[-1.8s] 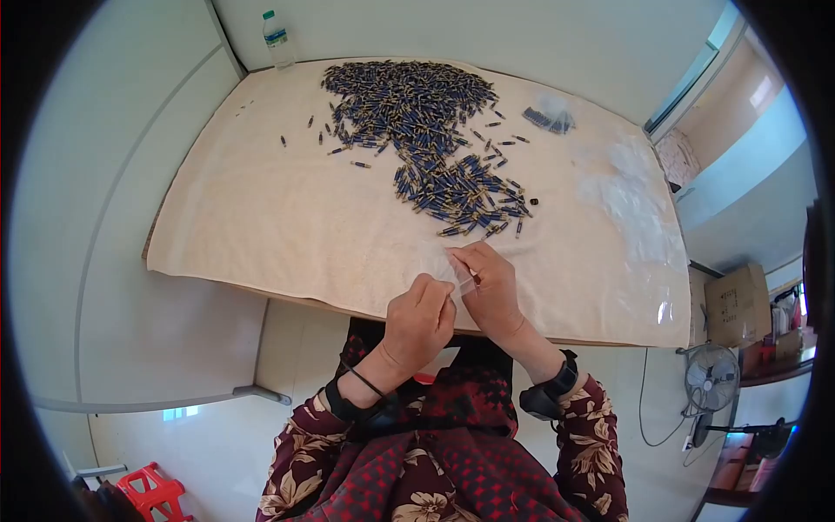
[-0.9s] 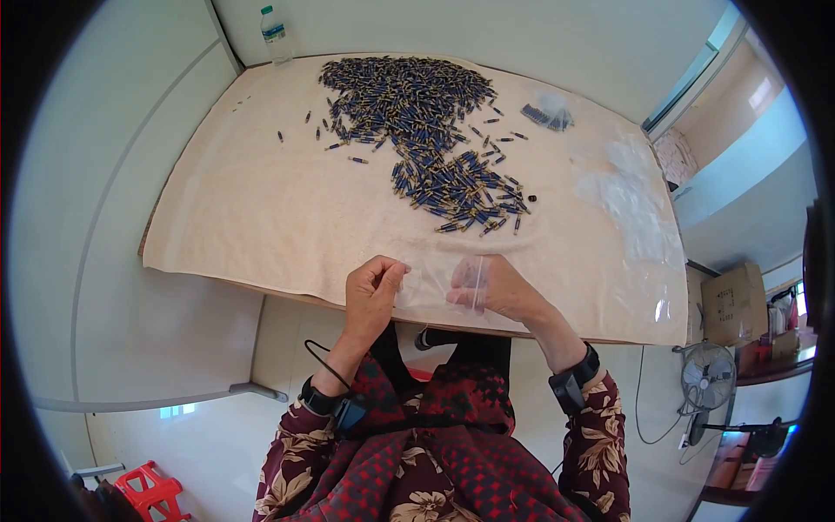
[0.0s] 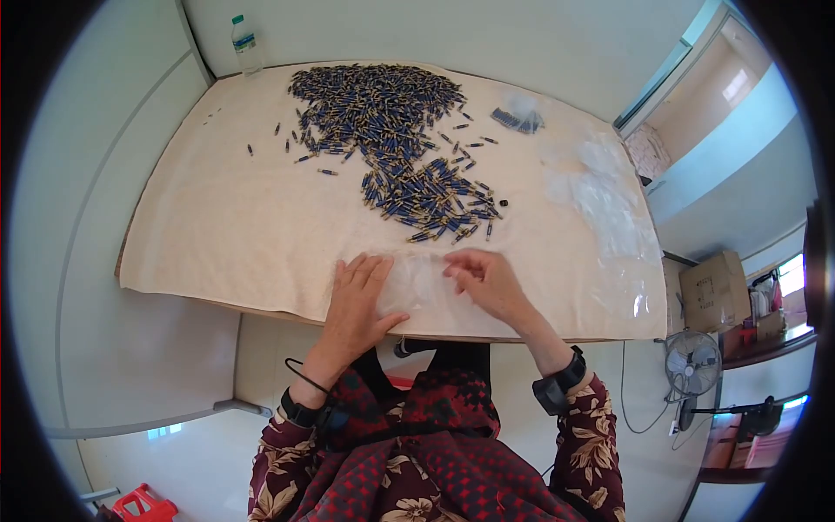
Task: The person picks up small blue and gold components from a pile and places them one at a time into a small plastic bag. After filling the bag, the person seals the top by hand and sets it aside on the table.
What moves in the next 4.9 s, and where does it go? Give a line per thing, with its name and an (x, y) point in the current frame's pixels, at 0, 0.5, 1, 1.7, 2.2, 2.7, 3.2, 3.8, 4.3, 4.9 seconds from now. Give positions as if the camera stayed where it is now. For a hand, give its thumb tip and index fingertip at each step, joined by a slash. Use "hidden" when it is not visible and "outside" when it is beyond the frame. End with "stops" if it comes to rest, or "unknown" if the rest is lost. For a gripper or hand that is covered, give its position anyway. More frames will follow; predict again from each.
small clear plastic zip bag: (415, 281) (431, 286) stops
first bunch of blue and gold components: hidden hidden (474, 237) (458, 262) (448, 256) (454, 268) (431, 251) (419, 257) (438, 251) (441, 233)
left hand: (401, 319)/(390, 260) (404, 310)/(394, 274) (426, 292)/(430, 279) (446, 268)/(445, 268) (436, 263)/(435, 261) (446, 273)/(444, 274) (431, 264)/(437, 266) (420, 265)/(423, 266) (437, 260)/(443, 262) (443, 240)/(447, 244)
right hand: (454, 269)/(449, 261) (456, 227)/(460, 214) (471, 248)/(475, 240) (479, 262)/(469, 256) (461, 259)/(455, 249) (459, 271)/(456, 258) (501, 238)/(497, 232) (469, 357)/(463, 327) (469, 226)/(475, 214) (465, 241)/(464, 248)

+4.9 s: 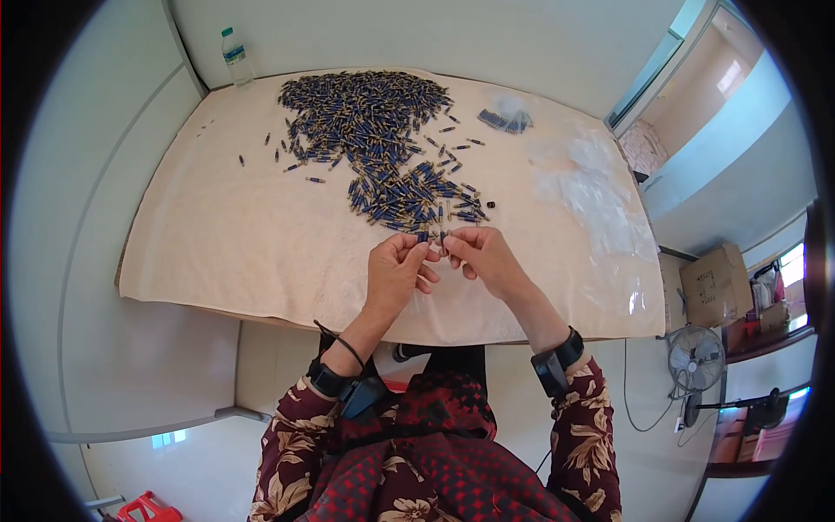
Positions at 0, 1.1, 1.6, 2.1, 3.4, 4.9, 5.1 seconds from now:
small clear plastic zip bag: (407, 289) (407, 289) (407, 289) (407, 289) (407, 289) (387, 287) (388, 289)
first bunch of blue and gold components: (423, 236) (400, 238) (417, 249) (427, 262) (436, 283) (406, 294) (403, 299)
second bunch of blue and gold components: (444, 241) (440, 255) (436, 250) (432, 260) (439, 286) (408, 299) (405, 303)
left hand: (425, 243)/(429, 246) (405, 243)/(412, 255) (420, 256)/(424, 263) (425, 267)/(429, 273) (393, 326)/(390, 275) unknown
right hand: (447, 243)/(447, 250) (442, 256)/(435, 243) (439, 255)/(434, 236) (439, 258)/(433, 252) (439, 271)/(441, 277) (417, 292)/(416, 289) (416, 297)/(417, 293)

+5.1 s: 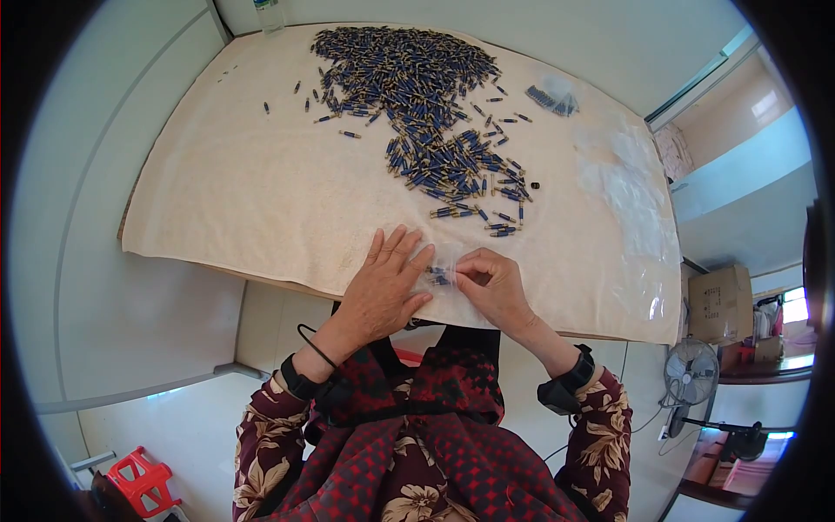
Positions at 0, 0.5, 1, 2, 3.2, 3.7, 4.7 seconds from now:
right hand: (454, 274)/(455, 270) (461, 281)/(462, 277) (462, 280)/(463, 274) (457, 288)/(456, 277) (460, 292)/(448, 282) (534, 238)/(529, 227) (502, 236)/(505, 227)

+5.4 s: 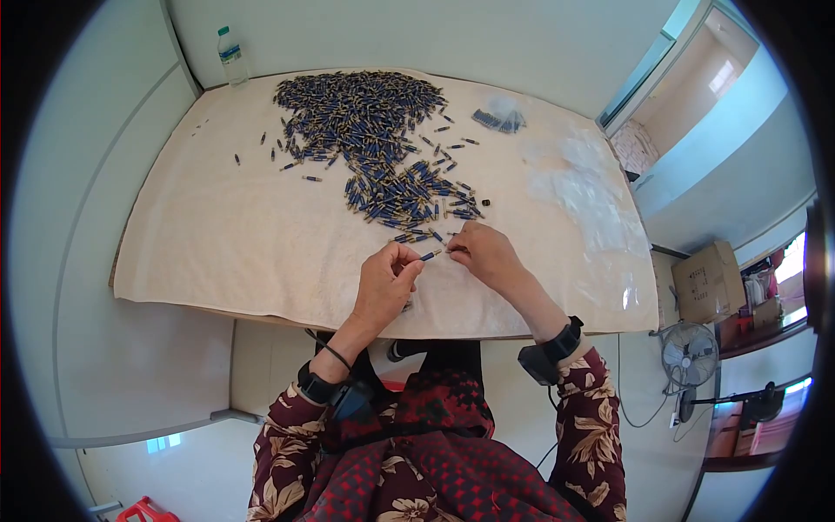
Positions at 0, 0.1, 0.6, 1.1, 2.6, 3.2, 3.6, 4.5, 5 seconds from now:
third bunch of blue and gold components: (429, 256) (429, 255) (434, 257) (432, 276) (405, 286) (406, 294) hidden hidden hidden
left hand: (418, 262)/(417, 265) (419, 262)/(418, 265) (425, 261)/(425, 267) (423, 282)/(423, 283) (401, 281)/(405, 277) (405, 283)/(407, 279) (401, 281)/(407, 271) (408, 283)/(405, 276) (426, 256)/(427, 247)
right hand: (458, 252)/(454, 245) (458, 250)/(455, 244) (443, 255)/(441, 250) (444, 276)/(444, 275) (419, 284)/(419, 283) (417, 294)/(415, 288) (421, 291)/(418, 285) (466, 245)/(466, 238) (464, 237)/(466, 228)

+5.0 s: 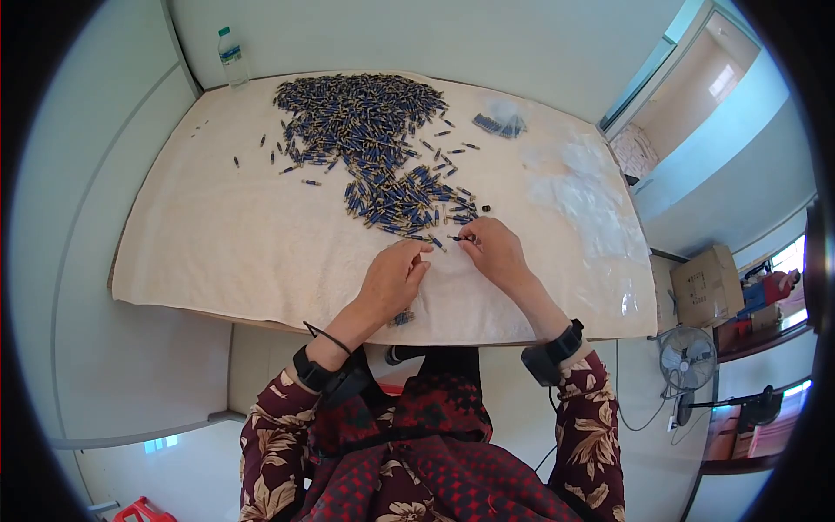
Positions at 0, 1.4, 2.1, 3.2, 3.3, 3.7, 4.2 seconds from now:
fourth bunch of blue and gold components: (462, 239) (414, 296) (451, 290) (417, 282) (412, 285) (402, 292) (400, 295)
left hand: (426, 263)/(427, 254) (405, 298)/(405, 309) (388, 305)/(385, 298) (397, 319)/(397, 299) (397, 318)/(398, 298) (391, 318)/(385, 299) (390, 314)/(383, 297)
right hand: (464, 243)/(466, 235) (421, 298)/(419, 291) (461, 292)/(462, 293) (425, 282)/(423, 284) (422, 284)/(420, 286) stops

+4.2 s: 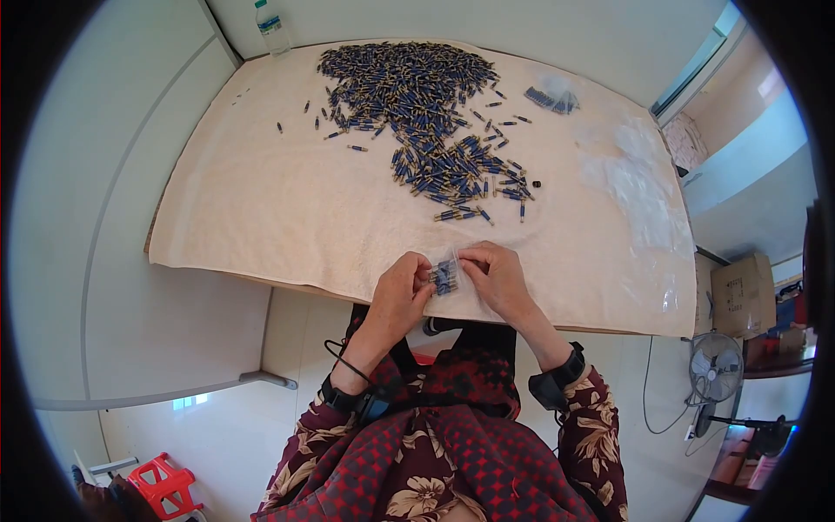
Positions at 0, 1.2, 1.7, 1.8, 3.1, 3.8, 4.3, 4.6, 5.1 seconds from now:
fifth bunch of blue and gold components: hidden (524, 207) (527, 200) (527, 193) (441, 264) (437, 258) (456, 265) (461, 271) (485, 259)
left hand: (432, 286)/(426, 268) (433, 269)/(431, 264) (434, 270)/(432, 263) (434, 271)/(431, 264) (429, 263)/(426, 260) (421, 261)/(421, 258) (443, 271)/(441, 267) (451, 275)/(447, 272) (435, 272)/(431, 263)
right hand: (463, 263)/(460, 256) (503, 240)/(503, 229) (525, 206)/(533, 203) (526, 204)/(532, 200) (445, 273)/(449, 262) (457, 262)/(452, 244) (464, 272)/(463, 251) (472, 271)/(469, 259) (496, 259)/(496, 256)

